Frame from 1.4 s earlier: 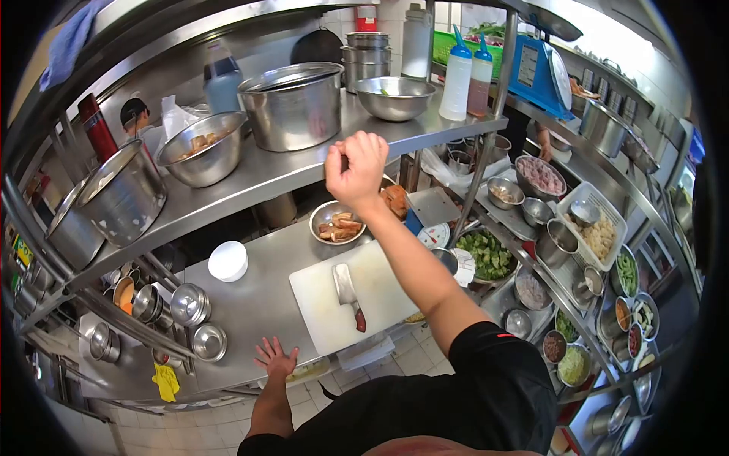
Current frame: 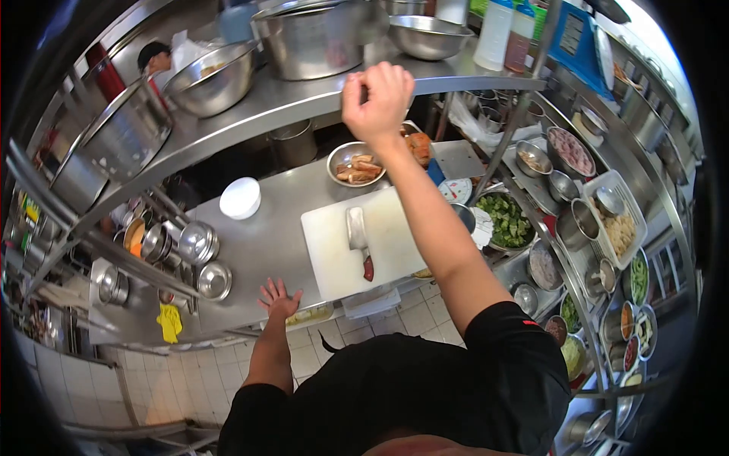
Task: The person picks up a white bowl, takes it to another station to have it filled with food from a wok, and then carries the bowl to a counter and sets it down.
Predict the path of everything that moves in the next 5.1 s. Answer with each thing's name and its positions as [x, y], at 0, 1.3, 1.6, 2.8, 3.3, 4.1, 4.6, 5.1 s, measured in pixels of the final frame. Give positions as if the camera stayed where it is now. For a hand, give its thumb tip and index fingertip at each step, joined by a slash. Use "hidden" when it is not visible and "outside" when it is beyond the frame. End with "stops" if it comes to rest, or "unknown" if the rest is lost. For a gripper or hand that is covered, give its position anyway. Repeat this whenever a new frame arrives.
left hand: [302, 292]/[278, 279] [306, 325]/[284, 305] [323, 382]/[301, 376] [320, 438]/[319, 435] [310, 425]/[310, 423] [320, 441]/[316, 439] [322, 423]/[320, 423] [271, 426]/[268, 429]
right hand: [350, 80]/[361, 86] [347, 87]/[359, 91] [411, 227]/[412, 221] [442, 409]/[446, 410] [461, 402]/[463, 399] [459, 415]/[460, 421] [417, 394]/[420, 393] [392, 394]/[402, 393]

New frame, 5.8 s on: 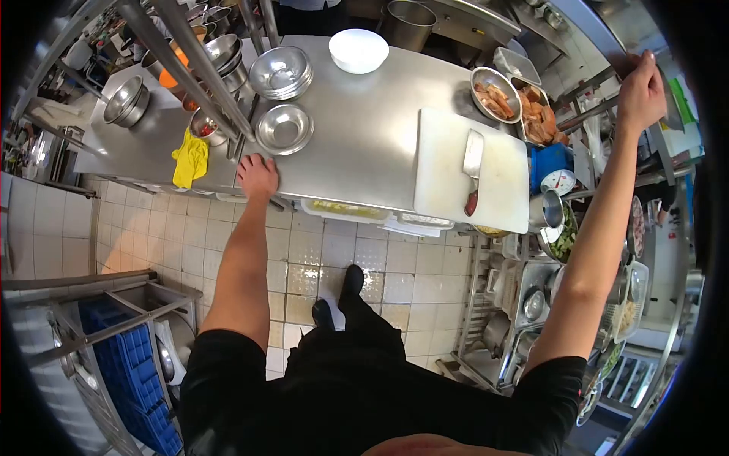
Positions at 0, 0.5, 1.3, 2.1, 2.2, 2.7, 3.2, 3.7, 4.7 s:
left hand: [270, 161]/[259, 160] [271, 159]/[262, 154] [275, 163]/[269, 158] [278, 172]/[272, 156] [277, 184]/[270, 162] [272, 295]/[272, 286] [261, 307]/[264, 302] [274, 312]/[279, 309] [279, 297]/[280, 296]
right hand: [643, 54]/[634, 57] [648, 57]/[643, 54] [649, 57]/[644, 62] [632, 44]/[627, 62] [630, 46]/[627, 68] [629, 55]/[625, 60] [623, 57]/[623, 56] [610, 51]/[625, 57] [621, 52]/[630, 62]

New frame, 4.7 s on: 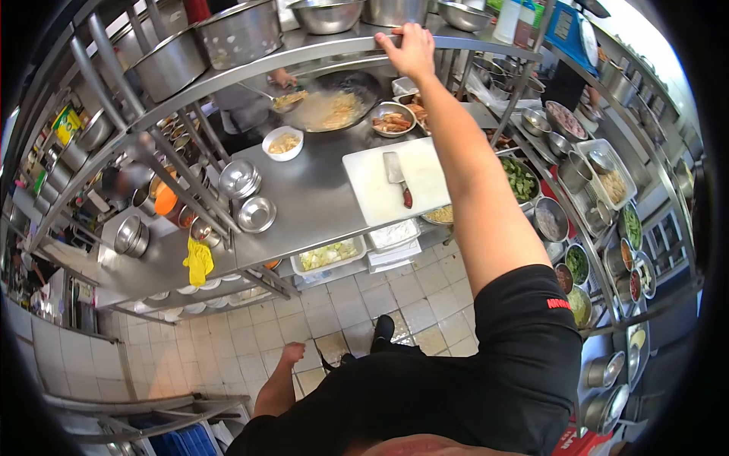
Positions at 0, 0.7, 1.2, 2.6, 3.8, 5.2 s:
left hand: [305, 346]/[307, 347] [309, 369]/[309, 365] [313, 360]/[313, 362] stops

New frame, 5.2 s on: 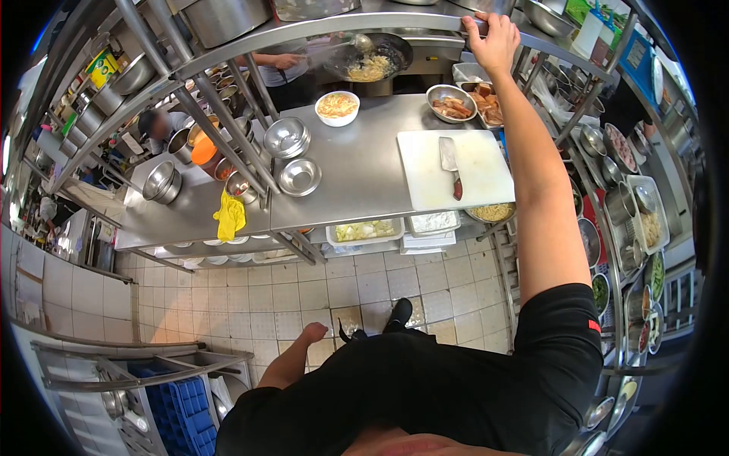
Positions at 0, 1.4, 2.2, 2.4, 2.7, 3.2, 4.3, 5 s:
square white plate: hidden hidden hidden hidden [254, 248] [289, 265] [321, 204] [341, 186]
left hand: [324, 334]/[323, 334] [267, 238]/[269, 238] [260, 235]/[261, 234] [257, 238]/[258, 237] [257, 269]/[261, 269] [279, 285]/[283, 285] [307, 228]/[313, 231] [323, 208]/[329, 213]
right hand: [463, 19]/[480, 17] [499, 13]/[500, 13] [499, 15]/[501, 12] [496, 15]/[497, 13] [485, 13]/[485, 12] [482, 19]/[485, 17] stops

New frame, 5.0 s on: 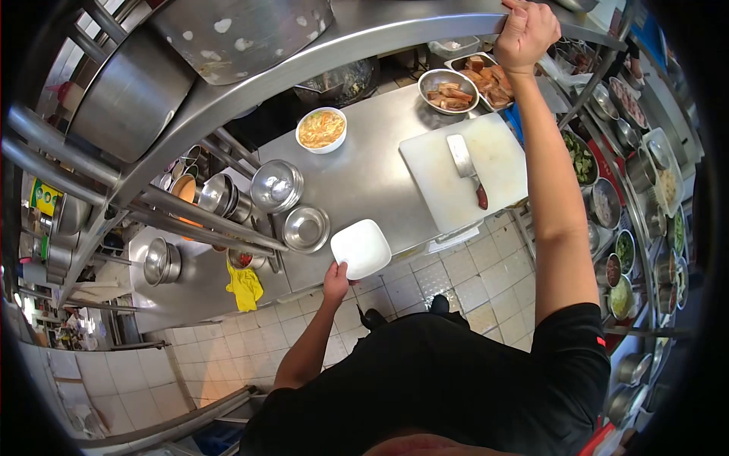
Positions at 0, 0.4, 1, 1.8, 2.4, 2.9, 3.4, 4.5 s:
square white plate: [361, 249] [373, 216] [387, 175] [387, 175] [362, 261] [269, 317] hidden hidden
left hand: [343, 261]/[350, 262] [357, 231]/[356, 234] [334, 254]/[337, 256] [351, 238]/[352, 247] [354, 274]/[359, 275] [287, 323]/[289, 321] [283, 280]/[288, 278] [334, 318]/[337, 322]
right hand: [514, 12]/[510, 8] [516, 10]/[511, 8] [513, 10]/[511, 10] [515, 7]/[514, 11] [524, 3]/outside outside outside [481, 53]/[488, 31]

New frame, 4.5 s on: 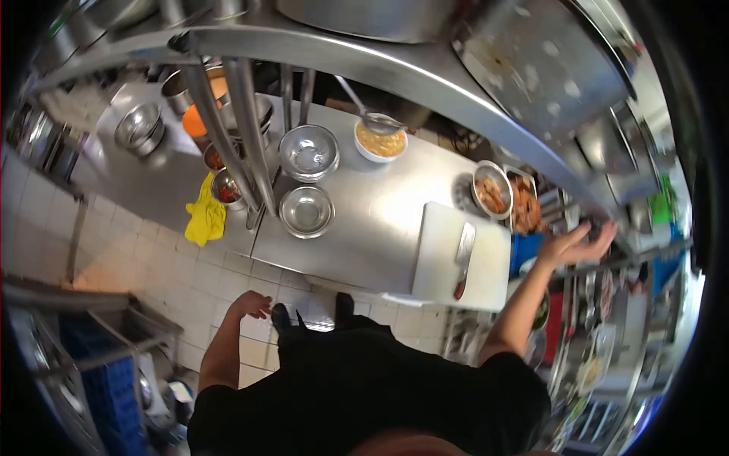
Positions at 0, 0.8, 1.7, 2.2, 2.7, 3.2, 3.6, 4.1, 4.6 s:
round white bowl: [380, 139] [380, 137] [392, 189] [297, 282] [135, 268] [58, 230] [39, 203] [35, 169] [46, 128]
left hand: [270, 303]/[269, 308] [353, 132]/[349, 135] [364, 184]/[359, 179] [247, 292]/[245, 267] [97, 290]/[106, 268] [37, 252]/[46, 241] [25, 219]/[30, 213] [21, 179]/[27, 175] [33, 134]/[41, 130]
right hand: [581, 224]/[596, 216] [421, 127]/[399, 125] [436, 179]/[410, 171] [364, 262]/[325, 247] [145, 224]/[134, 225] [63, 190]/[62, 200] [43, 172]/[42, 180] [41, 144]/[40, 150] [53, 109]/[53, 113]

